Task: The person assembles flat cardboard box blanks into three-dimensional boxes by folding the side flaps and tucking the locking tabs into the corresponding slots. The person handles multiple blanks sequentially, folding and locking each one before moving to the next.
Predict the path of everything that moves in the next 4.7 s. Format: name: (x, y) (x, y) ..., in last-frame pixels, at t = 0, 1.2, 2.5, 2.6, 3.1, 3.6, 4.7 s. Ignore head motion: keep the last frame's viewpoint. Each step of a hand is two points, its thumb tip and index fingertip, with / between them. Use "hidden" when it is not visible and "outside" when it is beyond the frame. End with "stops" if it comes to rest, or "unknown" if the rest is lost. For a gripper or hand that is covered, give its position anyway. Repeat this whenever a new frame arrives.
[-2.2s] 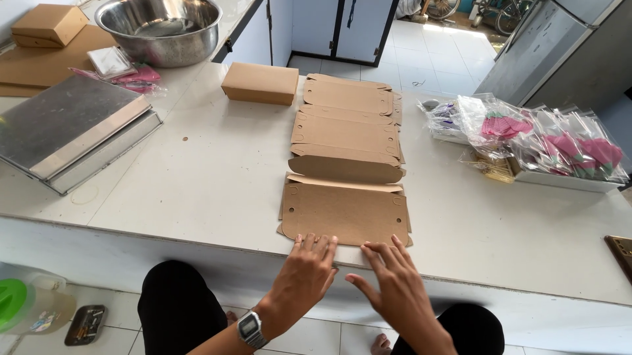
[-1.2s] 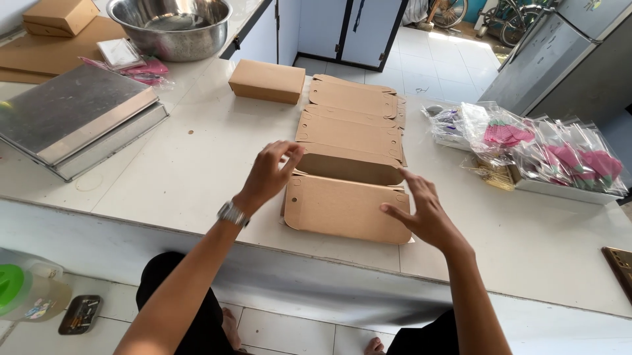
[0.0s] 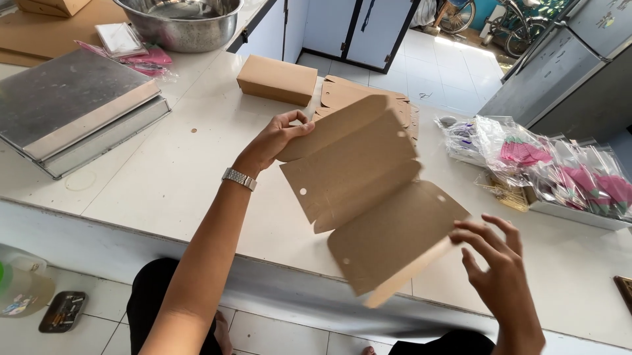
brown cardboard box blank: (367, 197) (361, 191) (351, 217) (351, 216) (353, 226) (356, 215) (372, 209)
left hand: (313, 124)/(304, 129) (332, 282)/(333, 248) (320, 258)/(327, 238) (320, 256)/(328, 256) (330, 227)/(342, 234) (332, 177)/(345, 207) (346, 245)/(357, 219)
right hand: (465, 251)/(451, 242) (380, 287)/(366, 267) (382, 277)/(383, 258) (381, 278)/(374, 259) (385, 302)/(384, 285) (385, 236)/(383, 226) (380, 248)/(374, 229)

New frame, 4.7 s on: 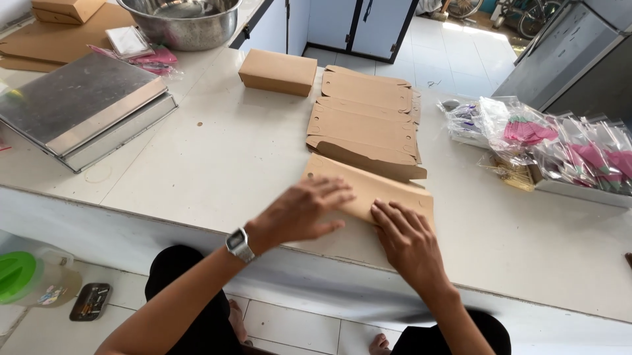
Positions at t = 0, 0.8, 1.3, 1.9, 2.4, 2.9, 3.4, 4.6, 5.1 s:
brown cardboard box blank: (367, 189) (382, 250) (357, 239) (358, 219) (358, 222) (359, 222) (359, 220) (374, 145) (343, 178)
left hand: (343, 225)/(353, 200) (370, 176)/(370, 175) (345, 197)/(346, 193) (356, 193)/(353, 183) (356, 200)/(355, 177) (353, 202)/(349, 181) (353, 203)/(359, 180) (291, 84)/(301, 47) (354, 191)/(362, 176)
right hand: (377, 227)/(370, 209) (412, 193)/(400, 179) (371, 203)/(370, 202) (359, 193)/(361, 177) (367, 190)/(365, 182) (367, 193)/(365, 185) (371, 201)/(361, 182) (519, 160)/(468, 150) (488, 155)/(453, 149)

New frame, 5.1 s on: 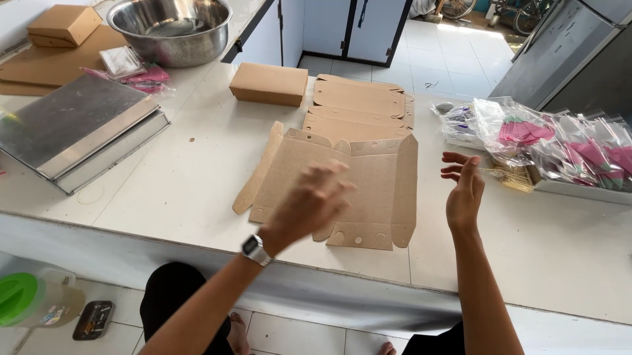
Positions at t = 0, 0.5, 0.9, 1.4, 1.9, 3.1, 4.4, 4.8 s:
brown cardboard box blank: (334, 189) (326, 196) (314, 208) (315, 206) (313, 205) (315, 205) (302, 198) (302, 197)
left hand: (345, 202)/(352, 187) (374, 260)/(383, 230) (375, 295)/(373, 235) (373, 290)/(375, 251) (373, 288)/(374, 260) (385, 292)/(390, 260) (367, 195)/(367, 190) (368, 195)/(368, 190)
right hand: (480, 160)/(444, 155) (390, 251)/(386, 236) (380, 308)/(379, 250) (384, 258)/(384, 256) (385, 244)/(389, 238) (394, 260)/(398, 256) (381, 182)/(381, 159) (383, 182)/(383, 172)

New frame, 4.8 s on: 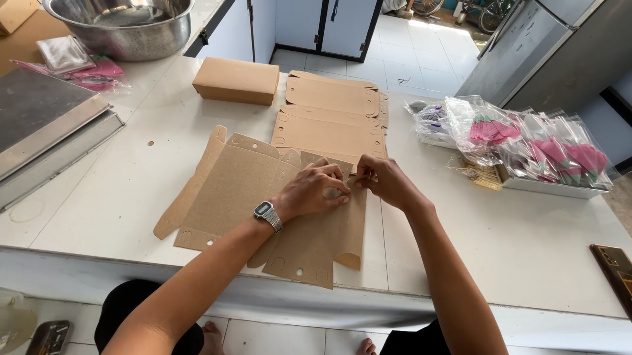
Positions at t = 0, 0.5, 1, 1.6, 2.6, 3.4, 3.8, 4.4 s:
brown cardboard box blank: (276, 205) (275, 208) (276, 210) (273, 211) (273, 210) (272, 214) (283, 215) (286, 221)
left hand: (345, 201)/(345, 195) (344, 203)/(346, 197) (344, 208)/(352, 195) (344, 208)/(355, 194) (349, 211)/(361, 196) (339, 279)/(353, 208) (318, 315)/(319, 259) (310, 276)/(312, 272)
right hand: (360, 186)/(360, 176) (349, 223)/(354, 193) (350, 213)/(357, 184) (349, 209)/(357, 193) (341, 269)/(343, 255) (343, 272)/(355, 261) (362, 261)/(365, 258) (336, 286)/(335, 285)

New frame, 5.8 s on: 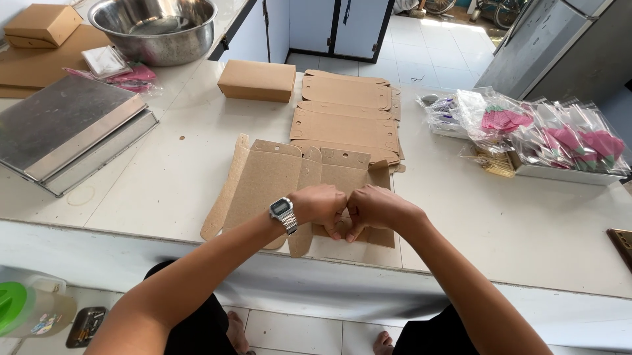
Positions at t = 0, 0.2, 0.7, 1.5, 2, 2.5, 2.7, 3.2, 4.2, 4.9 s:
brown cardboard box blank: (306, 197) (304, 197) (305, 199) (305, 201) (306, 199) (307, 198) (306, 198) (325, 205) stops
left hand: (335, 242)/(330, 220) (322, 243)/(325, 226) (322, 242)/(330, 243) (331, 204)/(321, 200) (339, 184)/(344, 151) (338, 168)/(341, 145) (339, 171)/(341, 148) (345, 171)/(347, 155) (340, 191)/(341, 186) (353, 192)/(353, 174)
right hand: (349, 246)/(362, 227) (359, 243)/(362, 231) (353, 241)/(364, 229) (330, 282)/(334, 252) (349, 165)/(355, 145) (351, 168)/(352, 147) (355, 166)/(353, 148) (359, 164)/(359, 151) (357, 169)/(357, 174) (365, 170)/(356, 175)

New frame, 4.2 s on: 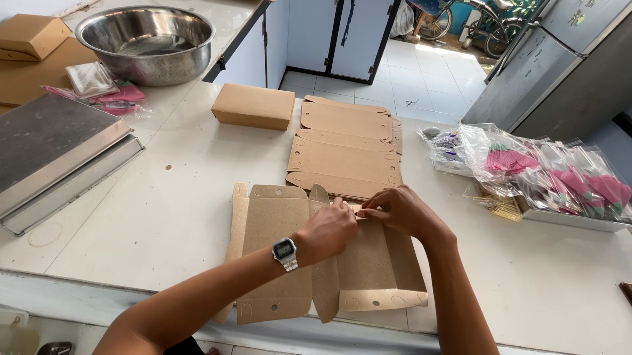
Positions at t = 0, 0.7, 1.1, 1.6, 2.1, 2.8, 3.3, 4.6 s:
left hand: (341, 232)/(342, 225) (356, 237)/(356, 215) (339, 216)/(345, 213) (340, 214)/(343, 204) (348, 239)/(347, 222) outside/(340, 294) (326, 285)/(336, 280) (314, 327)/(335, 289)
right hand: (362, 215)/(362, 219) (369, 212)/(359, 217) (366, 214)/(364, 215) (365, 215)/(362, 210) (353, 230)/(353, 215) (358, 201)/(358, 199) (359, 206)/(356, 198) (360, 209)/(356, 197)

